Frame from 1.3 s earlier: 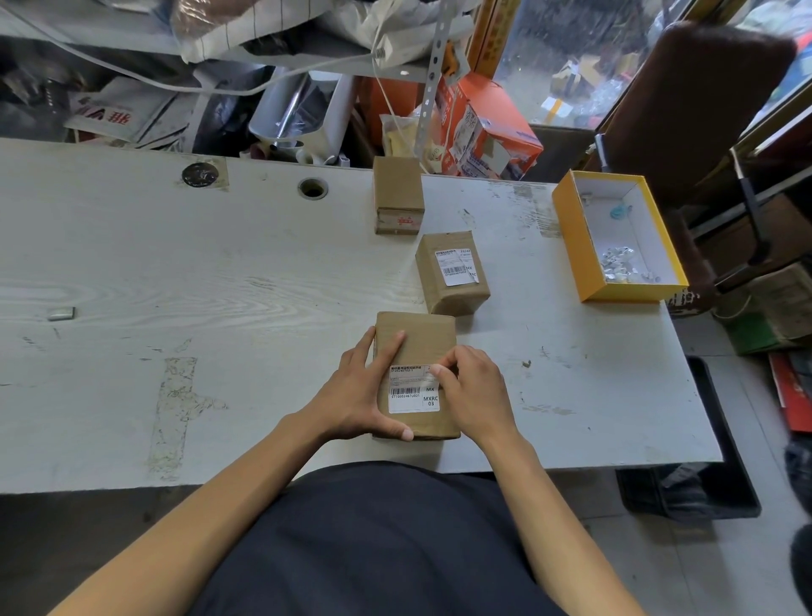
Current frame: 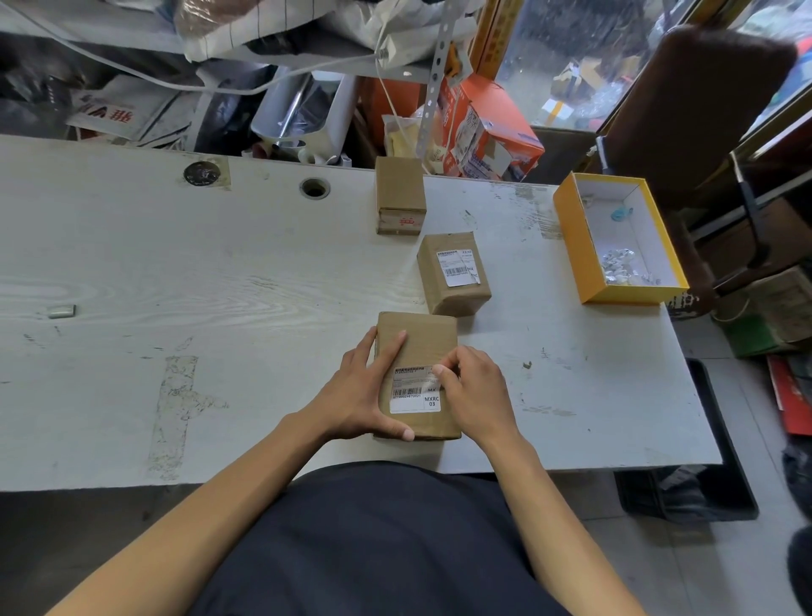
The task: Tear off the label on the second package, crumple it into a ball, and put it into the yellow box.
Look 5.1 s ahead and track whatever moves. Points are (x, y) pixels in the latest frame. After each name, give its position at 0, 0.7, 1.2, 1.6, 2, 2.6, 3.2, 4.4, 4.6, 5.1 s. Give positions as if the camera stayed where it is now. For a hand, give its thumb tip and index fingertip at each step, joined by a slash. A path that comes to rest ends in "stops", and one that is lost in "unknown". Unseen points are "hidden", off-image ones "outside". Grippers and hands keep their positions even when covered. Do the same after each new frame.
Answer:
white barcode label: (415, 390) (415, 390) (418, 390) (419, 391) (420, 391) (420, 391) (423, 389) (430, 375) (430, 369) (451, 338)
right hand: (438, 363)/(446, 373) (441, 364)/(447, 374) (442, 365)/(444, 373) (442, 367)/(443, 375) (443, 367)/(444, 375) (442, 367)/(444, 374) (443, 364)/(445, 372) (454, 355)/(453, 366) (458, 351)/(458, 363) (465, 347)/(470, 328)

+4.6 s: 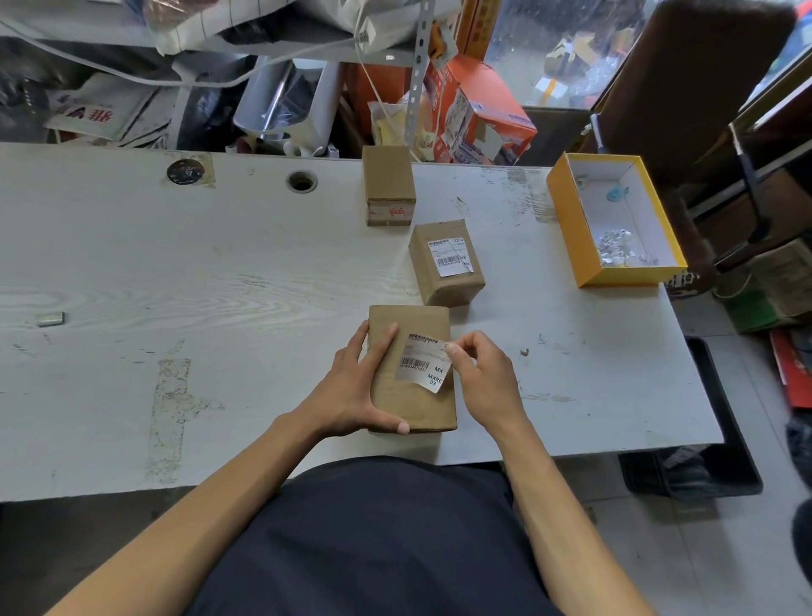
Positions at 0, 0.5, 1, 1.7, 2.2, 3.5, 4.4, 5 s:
white barcode label: (424, 362) (442, 330) (448, 297) (447, 312) (439, 298) (418, 415) (479, 597) outside
left hand: (412, 430)/(394, 324) (414, 430)/(393, 324) (410, 376)/(395, 325) (415, 395)/(397, 335) (398, 339)/(393, 328) (406, 437)/(399, 416) (463, 613)/(466, 608) outside
right hand: (451, 343)/(452, 355) (457, 338)/(462, 319) (416, 388)/(471, 305) (411, 384)/(467, 307) (422, 340)/(463, 293) (459, 407)/(454, 421) (498, 592)/(488, 605) outside

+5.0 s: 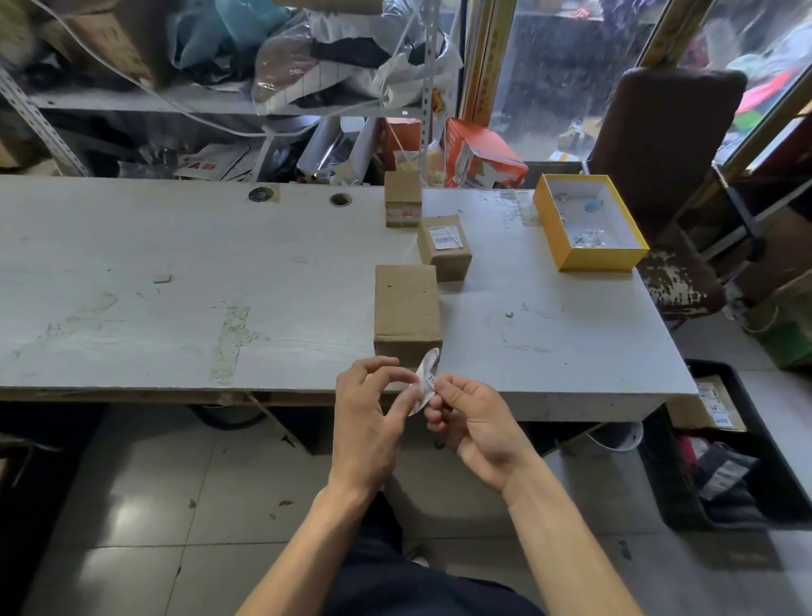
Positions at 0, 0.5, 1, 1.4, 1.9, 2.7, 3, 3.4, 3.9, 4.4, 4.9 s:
white barcode label: (425, 380) (434, 389) (433, 385) (426, 401) (427, 402) (417, 419) (419, 414) (418, 406) (424, 364) (429, 312) (534, 283)
left hand: (419, 387)/(419, 380) (433, 399)/(429, 389) (441, 409)/(432, 389) (412, 397)/(412, 394) (404, 393)/(409, 387) (412, 407)/(415, 402) (414, 405)/(426, 396) (423, 407)/(414, 398) (420, 370)/(426, 359) (425, 313)/(427, 314) (508, 284)/(508, 266)
right hand: (431, 381)/(424, 387) (440, 379)/(433, 387) (447, 376)/(435, 383) (448, 385)/(445, 397) (448, 397)/(454, 369) (422, 417)/(418, 418) (417, 407)/(419, 394) (422, 402)/(422, 404) (425, 361)/(425, 364) (437, 314)/(436, 312) (545, 284)/(546, 286)

